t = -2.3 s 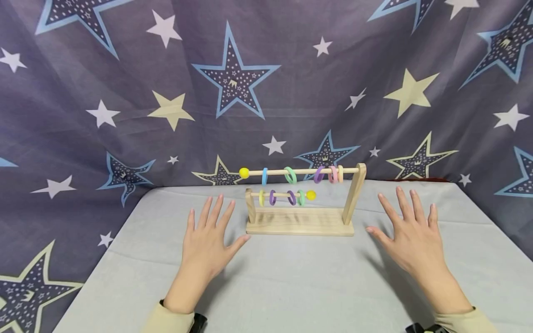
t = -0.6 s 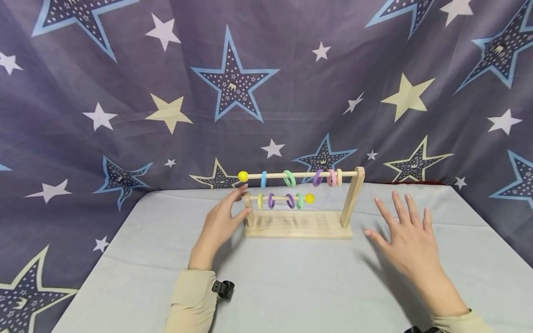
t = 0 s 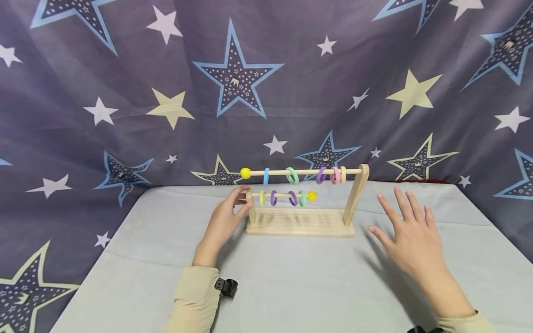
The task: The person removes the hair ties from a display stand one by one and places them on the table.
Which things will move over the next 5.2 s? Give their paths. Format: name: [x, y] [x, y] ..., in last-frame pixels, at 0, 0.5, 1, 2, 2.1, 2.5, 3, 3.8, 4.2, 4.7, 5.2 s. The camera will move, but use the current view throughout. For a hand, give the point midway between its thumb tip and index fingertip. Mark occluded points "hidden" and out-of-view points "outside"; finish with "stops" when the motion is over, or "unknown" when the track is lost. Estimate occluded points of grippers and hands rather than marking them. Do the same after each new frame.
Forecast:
right hand: [366, 211] [356, 213] [335, 214] [307, 209] [305, 209] [301, 207] [298, 206] [298, 205] [302, 205] [308, 204] [311, 204]

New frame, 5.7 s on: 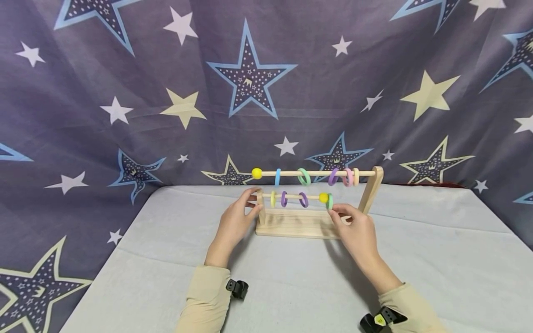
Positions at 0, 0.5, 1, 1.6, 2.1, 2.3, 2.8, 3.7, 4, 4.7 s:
green hair tie: [330, 201] [331, 209] [325, 214] [311, 222] [298, 227] [293, 229] [281, 234] [273, 242] [272, 244] [272, 250]
right hand: [324, 209] [327, 216] [322, 221] [309, 228] [296, 235] [291, 237] [281, 240] [274, 246] stops

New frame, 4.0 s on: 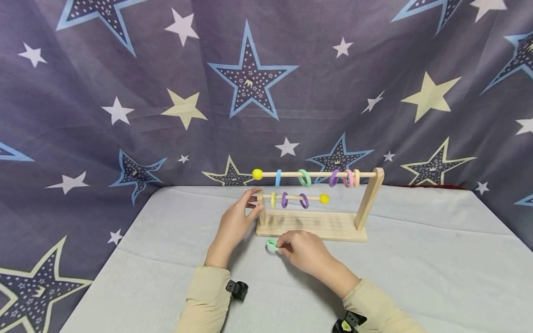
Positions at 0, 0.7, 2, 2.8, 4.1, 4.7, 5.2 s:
purple hair tie: [304, 201] [304, 201] [304, 201] [304, 201] [307, 200] [311, 200] [316, 200]
right hand: [273, 248] [274, 249] [299, 218] [304, 209] [301, 208] [305, 207] [310, 208]

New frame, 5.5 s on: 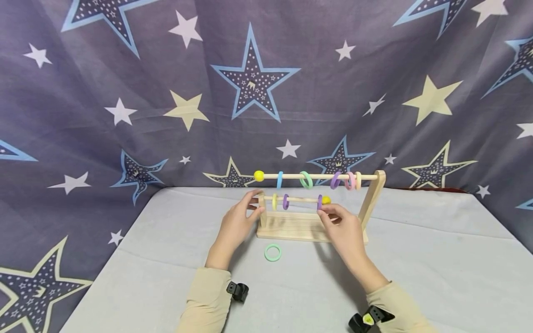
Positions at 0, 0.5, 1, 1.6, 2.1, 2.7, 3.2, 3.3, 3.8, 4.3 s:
purple hair tie: [320, 202] [323, 202] [325, 202] [327, 202] [333, 201] [332, 212] [326, 220] [324, 222] [316, 228] [307, 235]
right hand: [313, 210] [319, 209] [321, 209] [325, 209] [328, 209] [327, 218] [323, 226] [322, 228] [314, 233] [307, 239]

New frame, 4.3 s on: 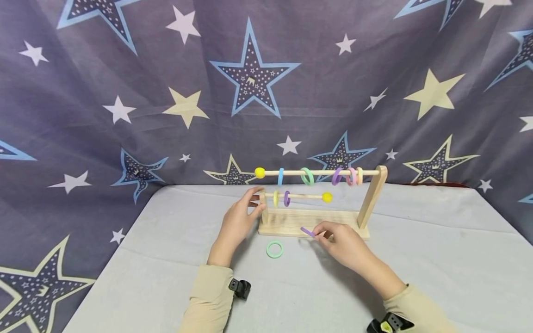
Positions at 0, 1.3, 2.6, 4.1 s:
purple hair tie: [308, 232] [297, 243] [293, 250] [294, 250]
right hand: [309, 236] [298, 248] [291, 250] [287, 214]

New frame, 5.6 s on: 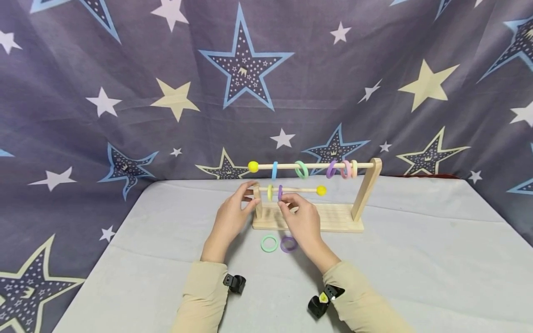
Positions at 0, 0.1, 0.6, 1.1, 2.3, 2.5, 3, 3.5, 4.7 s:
purple hair tie: [281, 192] [280, 192] [282, 192] [288, 192] [309, 192] [312, 191] [317, 192] [323, 191] [328, 200]
right hand: [274, 201] [274, 201] [278, 200] [283, 199] [303, 199] [305, 199] [310, 198] [316, 198] [324, 207]

